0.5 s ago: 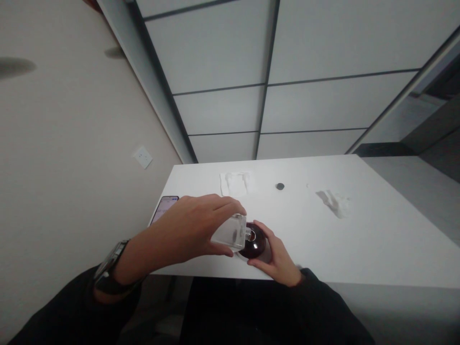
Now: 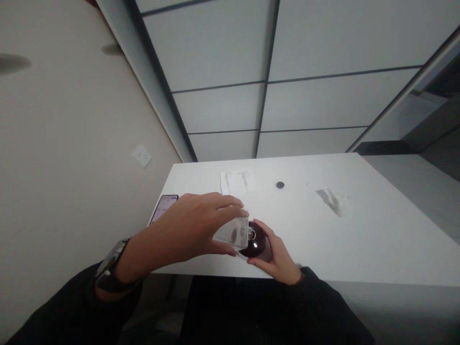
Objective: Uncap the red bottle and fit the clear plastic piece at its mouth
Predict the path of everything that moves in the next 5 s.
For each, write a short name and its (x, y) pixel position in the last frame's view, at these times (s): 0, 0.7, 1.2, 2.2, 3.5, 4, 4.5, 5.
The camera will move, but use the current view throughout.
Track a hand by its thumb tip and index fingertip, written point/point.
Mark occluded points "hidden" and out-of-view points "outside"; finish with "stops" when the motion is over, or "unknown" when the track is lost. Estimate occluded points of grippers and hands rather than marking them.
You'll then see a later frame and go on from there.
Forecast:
clear square bottle: (232, 232) (236, 232) (240, 232) (248, 233) (256, 238) (261, 243) hidden hidden
left hand: (232, 249)/(243, 216) (237, 248)/(248, 219) (237, 250)/(249, 222) (240, 250)/(251, 226) (247, 248)/(247, 234) (250, 238)/(247, 235) (254, 236)/(249, 236) (256, 233)/(249, 239)

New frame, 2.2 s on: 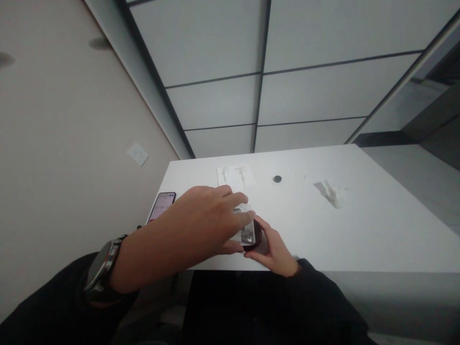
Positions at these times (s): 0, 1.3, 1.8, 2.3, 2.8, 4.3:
clear square bottle: (242, 228) (251, 233) (255, 237) hidden hidden hidden
left hand: (235, 245)/(245, 221) (242, 242)/(242, 229) (244, 232)/(241, 230) (248, 231)/(243, 231) (250, 228)/(243, 234) (241, 233)/(244, 239)

